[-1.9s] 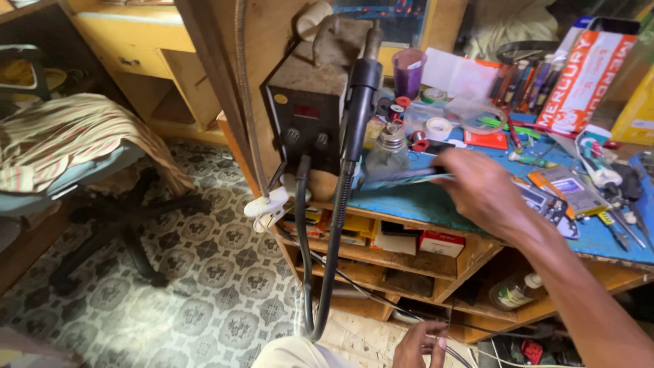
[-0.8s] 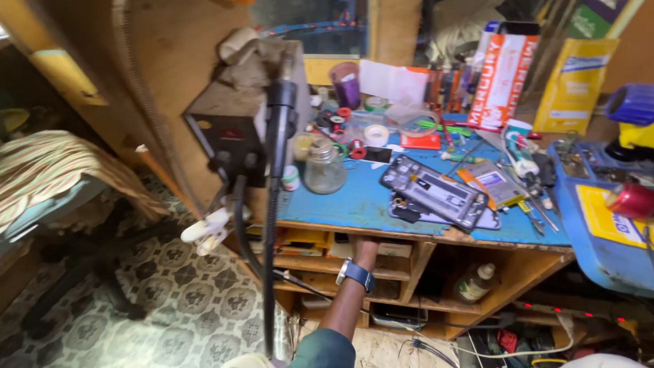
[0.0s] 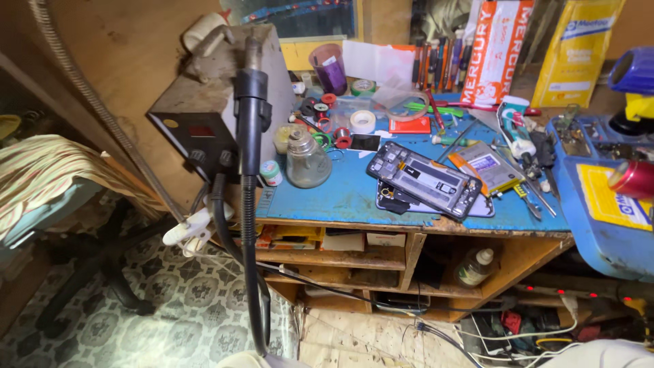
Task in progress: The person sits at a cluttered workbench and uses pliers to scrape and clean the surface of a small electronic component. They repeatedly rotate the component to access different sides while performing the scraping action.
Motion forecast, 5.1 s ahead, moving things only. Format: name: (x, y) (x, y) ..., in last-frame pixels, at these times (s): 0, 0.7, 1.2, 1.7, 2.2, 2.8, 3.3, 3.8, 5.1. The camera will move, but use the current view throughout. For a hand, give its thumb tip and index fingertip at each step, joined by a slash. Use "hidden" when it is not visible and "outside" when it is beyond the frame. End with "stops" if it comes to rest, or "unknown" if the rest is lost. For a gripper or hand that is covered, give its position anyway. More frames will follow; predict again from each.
small phone circuit board: hidden outside (433, 324) (412, 209) (387, 172) (387, 172) (387, 172) (387, 172) (402, 163)
black and green handled pliers: hidden hidden hidden hidden hidden (364, 323) (355, 304) (402, 294) (464, 318)
white card with green PLIER lettering: hidden outside (388, 331) (371, 309) (354, 280) (413, 175) (462, 118) stops
clear plastic blister pack: hidden hidden hidden hidden hidden (352, 306) (343, 278) (400, 265) (484, 136)
left hand: (390, 315)/(381, 314) outside (383, 335)/(368, 307) (355, 304)/(351, 281) (333, 285)/(336, 257) (336, 303)/(335, 283) (341, 294)/(339, 273) (384, 302)/(379, 275) (417, 171)/(377, 139)
right hand: (440, 355)/(438, 338) outside (429, 346)/(436, 300) (426, 224)/(429, 188) (369, 316)/(373, 267) (438, 231)/(443, 199) (386, 327)/(387, 294) (399, 309)/(382, 279) (487, 322)/(443, 306)

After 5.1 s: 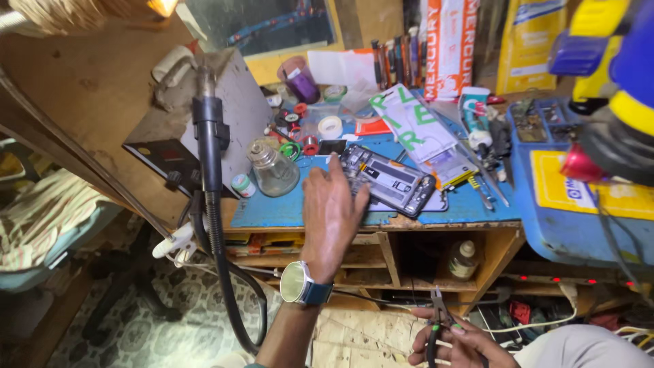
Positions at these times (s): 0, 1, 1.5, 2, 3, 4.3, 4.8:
small phone circuit board: (354, 179) (323, 237) (312, 233) (299, 227) (299, 227) (297, 232) (295, 233)
black and green handled pliers: (437, 325) (396, 252) (390, 264) (362, 251) (364, 247) (350, 253) (333, 271)
left hand: (368, 185)/(330, 159) (324, 241)/(326, 215) (310, 235)/(306, 209) (297, 229)/(294, 211) (301, 229)/(298, 207) (300, 233)/(299, 217) (297, 236)/(289, 223)
right hand: (457, 329)/(419, 314) (380, 282)/(389, 227) (371, 276)/(390, 238) (351, 262)/(363, 225) (363, 255)/(369, 225) (350, 261)/(349, 227) (334, 282)/(339, 250)

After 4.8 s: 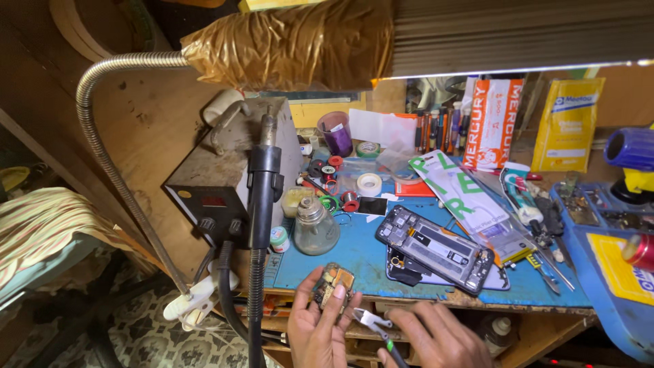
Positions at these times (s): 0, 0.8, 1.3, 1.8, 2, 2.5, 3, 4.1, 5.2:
small phone circuit board: (334, 286) (320, 280) (305, 285) (307, 283) (310, 283) (310, 286) (308, 284) (334, 284) (361, 291)
black and green handled pliers: (386, 337) (429, 281) (444, 201) (444, 197) (443, 191) (445, 192) (443, 199) (479, 292) (411, 334)
lavender phone back cover: (447, 274) (438, 269) (446, 229) (449, 230) (450, 229) (451, 229) (450, 232) (434, 269) (434, 269)
left hand: (339, 290)/(326, 273) (323, 284)/(313, 265) (306, 288)/(300, 269) (309, 289)/(304, 269) (311, 289)/(305, 270) (314, 290)/(309, 271) (310, 290)/(308, 270) (339, 293)/(334, 271) (366, 301)/(368, 282)
right hand: (386, 350)/(395, 313) (448, 287)/(432, 265) (433, 225)/(443, 203) (432, 222)/(444, 202) (431, 220)/(440, 201) (435, 220)/(440, 202) (430, 227)/(439, 208) (469, 310)/(464, 265) (416, 350)/(411, 305)

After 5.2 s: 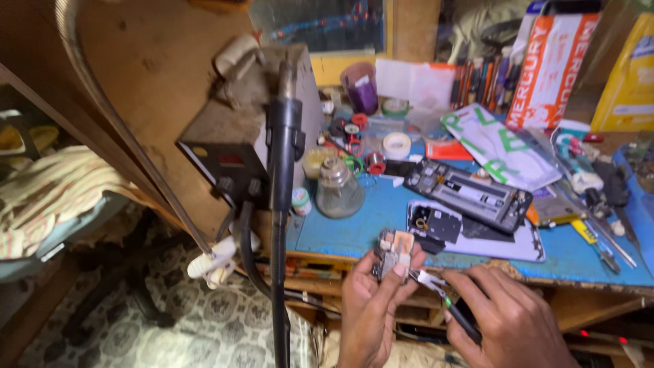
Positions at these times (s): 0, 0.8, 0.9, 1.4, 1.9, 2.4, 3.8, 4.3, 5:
small phone circuit board: (394, 255) (400, 265) (399, 266) (399, 265) (399, 265) (395, 273) (400, 278) (394, 271) (384, 261)
black and green handled pliers: (449, 298) (460, 299) (460, 299) (458, 297) (457, 297) (462, 293) (452, 300) (475, 288) (465, 296)
left hand: (401, 264)/(402, 244) (397, 265)/(396, 253) (399, 265)/(398, 253) (399, 264)/(397, 250) (399, 265)/(393, 247) (399, 263)/(393, 256) (408, 270)/(406, 259) (412, 274)/(403, 245) (391, 262)/(397, 255)
right hand: (453, 315)/(449, 270) (463, 311)/(460, 268) (463, 311)/(460, 269) (464, 315)/(459, 267) (465, 317)/(457, 268) (468, 311)/(465, 264) (453, 309)/(453, 269) (474, 302)/(478, 266) (465, 305)/(465, 269)

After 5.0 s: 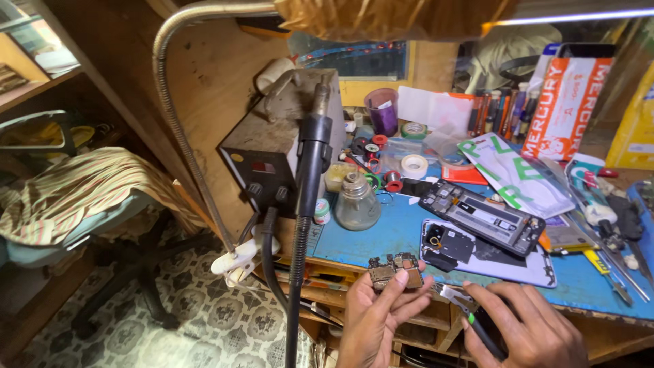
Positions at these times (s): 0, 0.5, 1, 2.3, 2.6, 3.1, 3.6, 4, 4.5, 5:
small phone circuit board: (395, 272) (395, 273) (395, 274) (397, 275) (396, 275) (397, 272) (396, 270) (412, 275) (410, 270) (411, 267)
black and green handled pliers: (472, 313) (459, 314) (458, 315) (456, 316) (454, 316) (455, 315) (456, 312) (479, 310) (477, 308) (472, 306)
left hand: (402, 273)/(408, 268) (404, 271)/(411, 266) (401, 269)/(410, 262) (406, 271)/(413, 267) (405, 271)/(413, 266) (406, 269)/(414, 264) (402, 271)/(411, 263) (422, 279)/(425, 269) (419, 277)/(422, 261) (392, 267)/(419, 261)
right hand: (472, 322)/(473, 286) (463, 324)/(460, 286) (464, 325)/(461, 286) (458, 320)/(458, 287) (459, 319)/(458, 286) (454, 318)/(458, 289) (460, 318)/(463, 286) (474, 314)/(482, 284) (473, 312)/(479, 282) (468, 313)/(474, 283)

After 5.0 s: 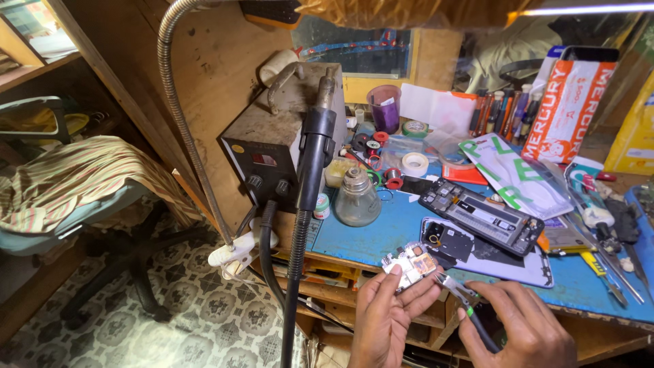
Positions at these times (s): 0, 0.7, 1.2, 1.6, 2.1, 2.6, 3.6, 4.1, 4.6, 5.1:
small phone circuit board: (410, 266) (411, 261) (422, 264) (413, 270) (417, 272) (407, 271) (421, 282) (397, 265) (403, 267) (404, 267)
black and green handled pliers: (470, 306) (477, 313) (471, 308) (475, 311) (480, 309) (468, 309) (492, 304) (479, 313) (460, 315) (458, 310)
left hand: (392, 265)/(418, 260) (414, 278)/(408, 260) (420, 283)/(414, 260) (417, 279)/(412, 263) (418, 279)/(413, 262) (407, 273)/(402, 254) (427, 289)/(424, 276) (405, 270)/(409, 258) (404, 268)/(417, 263) (406, 268)/(420, 265)
right hand: (466, 312)/(473, 282) (470, 317)/(481, 288) (469, 317)/(477, 280) (472, 316)/(479, 283) (477, 314)/(484, 282) (466, 316)/(473, 283) (488, 306)/(496, 276) (478, 319)/(478, 287) (460, 320)/(457, 286) (461, 317)/(457, 280)

